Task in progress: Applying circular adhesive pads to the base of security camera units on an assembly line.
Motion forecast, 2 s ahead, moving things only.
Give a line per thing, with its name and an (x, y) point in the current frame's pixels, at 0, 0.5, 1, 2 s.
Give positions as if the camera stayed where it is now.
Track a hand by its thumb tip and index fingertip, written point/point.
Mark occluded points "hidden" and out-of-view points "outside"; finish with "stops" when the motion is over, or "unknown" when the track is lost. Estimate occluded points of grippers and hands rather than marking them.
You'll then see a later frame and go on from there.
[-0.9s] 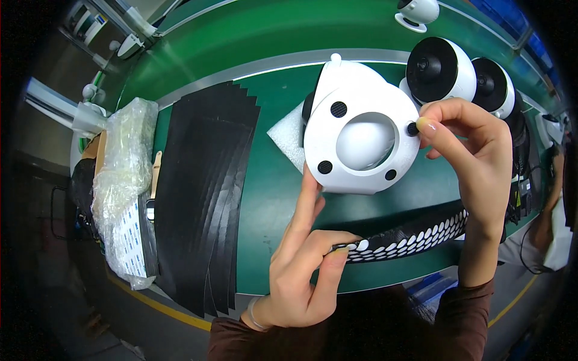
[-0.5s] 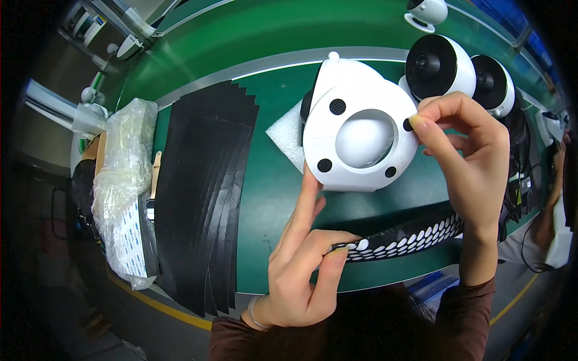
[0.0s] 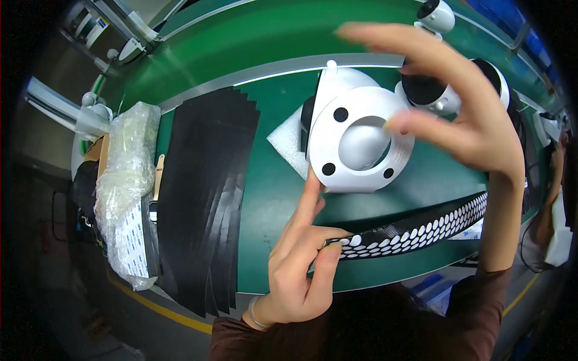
white security camera with ring base: (359, 128) (243, 48) (299, 17) (328, 1)
white security camera with ring base: (430, 90) (430, 90) (430, 90) (409, 70)
black strip of circular adhesive pads: (411, 234) (392, 239) (373, 257) (405, 233)
left hand: (329, 239)/(335, 231) (316, 254)/(325, 245) (330, 267)/(337, 257) (305, 239)/(314, 233)
right hand: (384, 126)/(350, 58) (271, 41)/(272, 34) (324, 44)/(311, 43) (407, 25)/(395, 27)

